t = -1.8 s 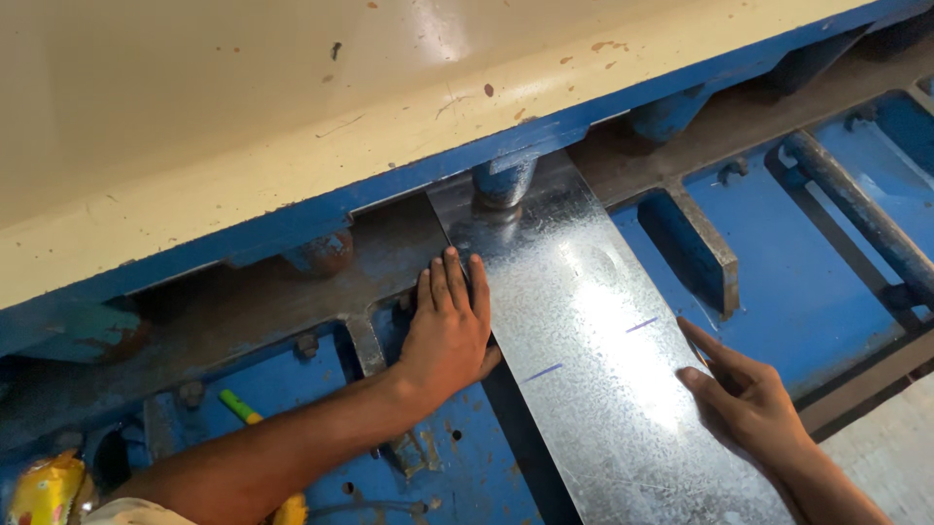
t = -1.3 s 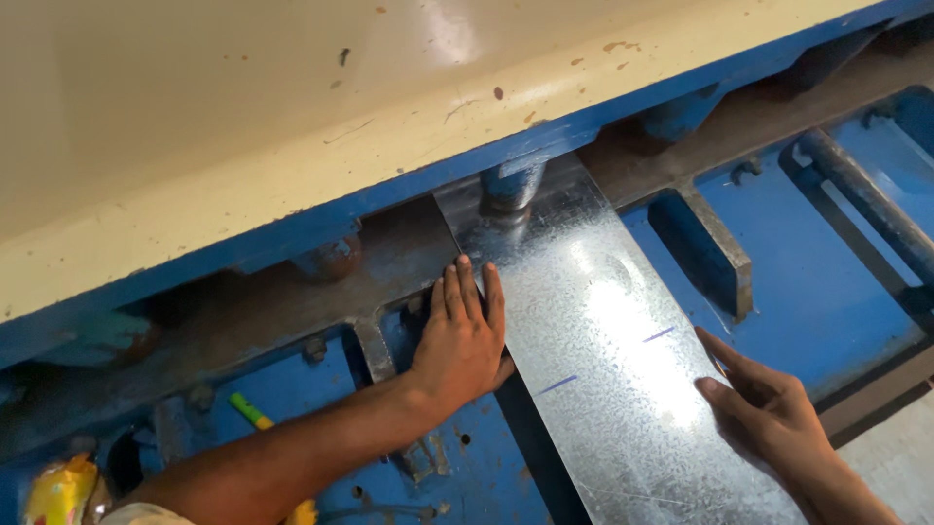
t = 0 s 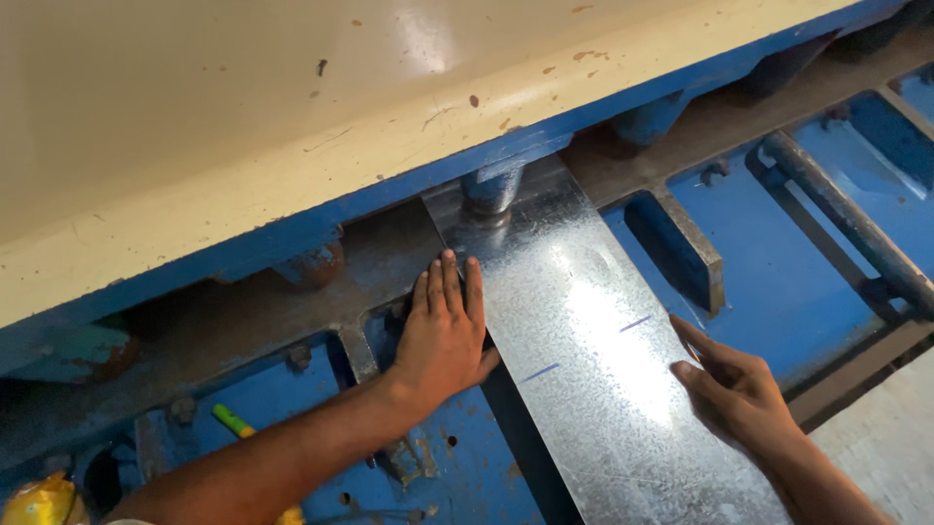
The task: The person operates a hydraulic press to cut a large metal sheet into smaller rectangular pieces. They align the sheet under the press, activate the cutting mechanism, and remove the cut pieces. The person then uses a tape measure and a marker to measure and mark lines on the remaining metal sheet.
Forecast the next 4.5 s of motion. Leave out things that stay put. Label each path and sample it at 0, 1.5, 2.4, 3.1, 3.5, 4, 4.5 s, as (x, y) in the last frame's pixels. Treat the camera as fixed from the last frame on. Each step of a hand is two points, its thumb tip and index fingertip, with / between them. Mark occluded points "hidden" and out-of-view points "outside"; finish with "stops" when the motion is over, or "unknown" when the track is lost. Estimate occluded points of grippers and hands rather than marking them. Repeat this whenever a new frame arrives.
left hand: (499, 348)/(468, 260) (500, 342)/(466, 256) (474, 327)/(464, 266) (460, 321)/(464, 279) (456, 323)/(463, 278) (452, 318)/(460, 279) (460, 321)/(465, 282)

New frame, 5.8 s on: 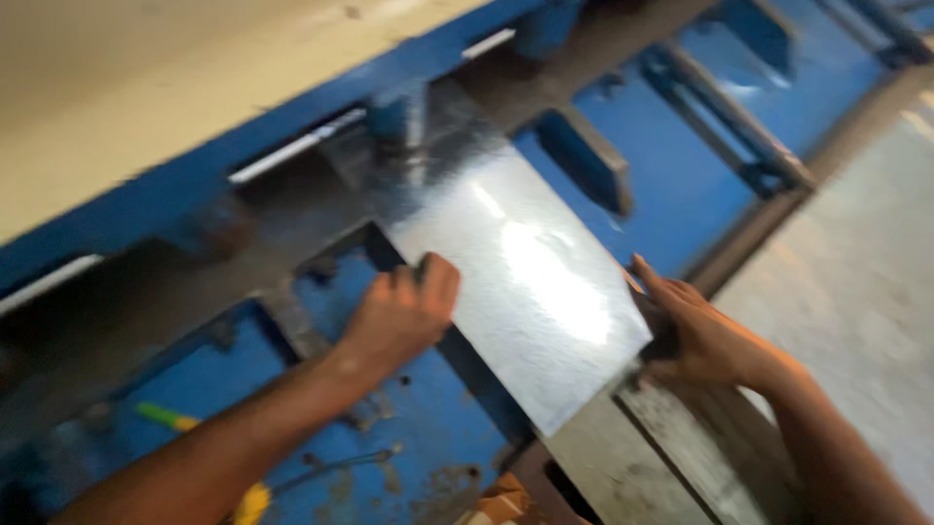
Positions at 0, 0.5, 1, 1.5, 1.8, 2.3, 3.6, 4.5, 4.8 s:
galvanized metal sheet with blue marks: (504, 265) (487, 254) (457, 209) stops
left hand: (432, 281)/(429, 268) (425, 274)/(431, 249) (373, 239)/(360, 194) (377, 239)/(368, 195) stops
right hand: (635, 383)/(632, 253) (613, 342)/(608, 244) (559, 278)/(563, 192) (559, 267)/(564, 201) (561, 267)/(567, 201) (566, 265)/(569, 199) (557, 265)/(563, 202) stops

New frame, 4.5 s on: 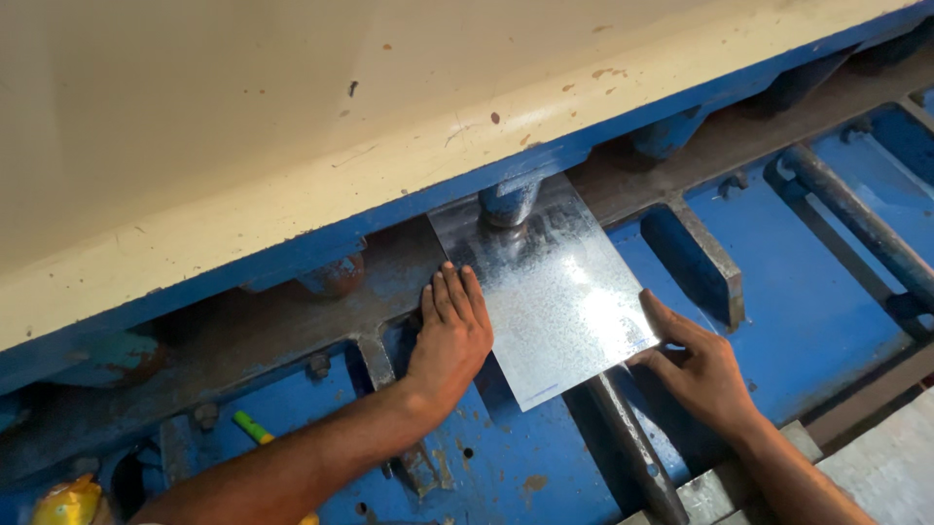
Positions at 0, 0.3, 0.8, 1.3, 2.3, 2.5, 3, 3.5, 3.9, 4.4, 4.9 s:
galvanized metal sheet with blue marks: (544, 289) (546, 290) (542, 287) (543, 285) (537, 280) (538, 278) (579, 315) (537, 320) (570, 286) (548, 274) (546, 271)
left hand: (459, 304)/(462, 267) (463, 307)/(465, 269) (464, 314)/(467, 277) (459, 312)/(466, 274) (457, 306)/(464, 271) (459, 306)/(461, 270) (517, 347)/(515, 289) (528, 416)/(541, 376) (475, 343)/(499, 296) (495, 320)/(498, 273) (486, 314)/(487, 269)
right hand: (641, 358)/(647, 296) (638, 358)/(648, 294) (637, 356)/(645, 295) (633, 355)/(645, 291) (632, 352)/(640, 289) (631, 353)/(638, 289) (628, 439)/(639, 426) (645, 346)/(650, 322) (653, 369)/(652, 294) (636, 340)/(624, 273) (627, 342)/(632, 279)

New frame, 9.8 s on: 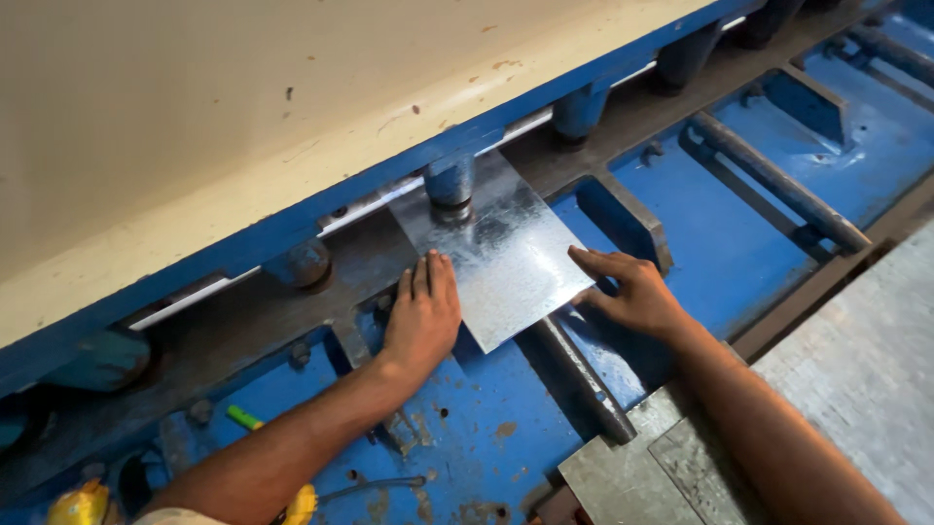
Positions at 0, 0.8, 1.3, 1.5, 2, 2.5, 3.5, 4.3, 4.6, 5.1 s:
galvanized metal sheet with blue marks: hidden hidden hidden hidden hidden hidden hidden outside outside (638, 490)
left hand: (444, 294)/(440, 255) (493, 351)/(459, 298) (450, 324)/(437, 313) (451, 354)/(445, 330) (512, 373)/(490, 355) (508, 401)/(477, 334) outside outside (604, 487)/(657, 478) (530, 459)/(576, 419)
right hand: (577, 299)/(573, 249) (587, 280)/(577, 243) (442, 349)/(456, 325) outside/(347, 471) outside outside outside outside outside outside

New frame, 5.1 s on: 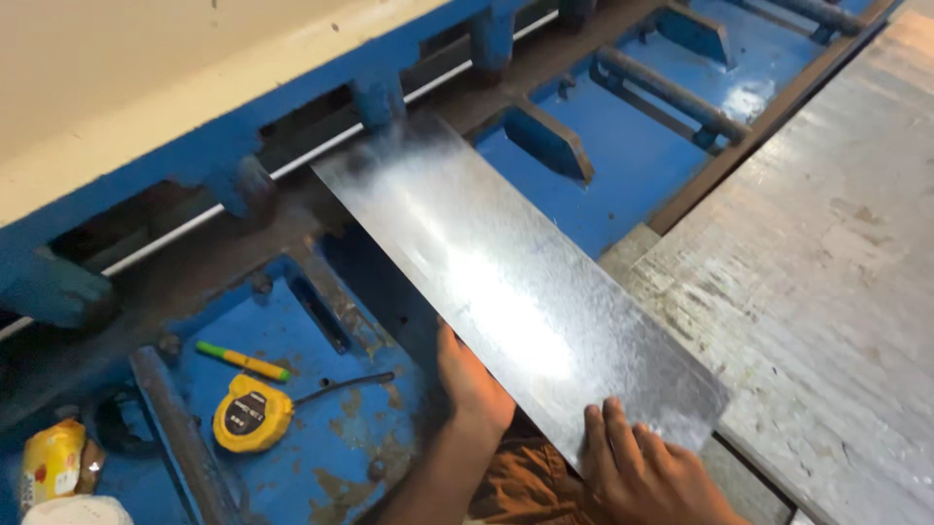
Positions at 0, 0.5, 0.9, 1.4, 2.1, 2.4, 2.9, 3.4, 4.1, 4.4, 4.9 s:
galvanized metal sheet with blue marks: (508, 289) (526, 302) (508, 282) (507, 260) (480, 225) (456, 207) (426, 187) (433, 167) (428, 165) (420, 156) (417, 158)
left hand: (444, 318)/(485, 292) (414, 300)/(390, 280) (372, 207)/(356, 195) (405, 267)/(424, 229) (400, 255)/(407, 229) (398, 254)/(398, 217) (392, 253)/(398, 209) (409, 258)/(399, 203) (419, 267)/(400, 204) (424, 269)/(391, 201) (428, 272)/(388, 201)
right hand: (578, 476)/(600, 420) (658, 491)/(587, 391) (619, 381)/(576, 316) (614, 401)/(568, 302) (580, 368)/(535, 275) (565, 338)/(514, 246) (539, 263)/(518, 215) (535, 248)/(525, 195) (526, 242)/(530, 192) (521, 238)/(526, 187) (522, 235)/(526, 185)

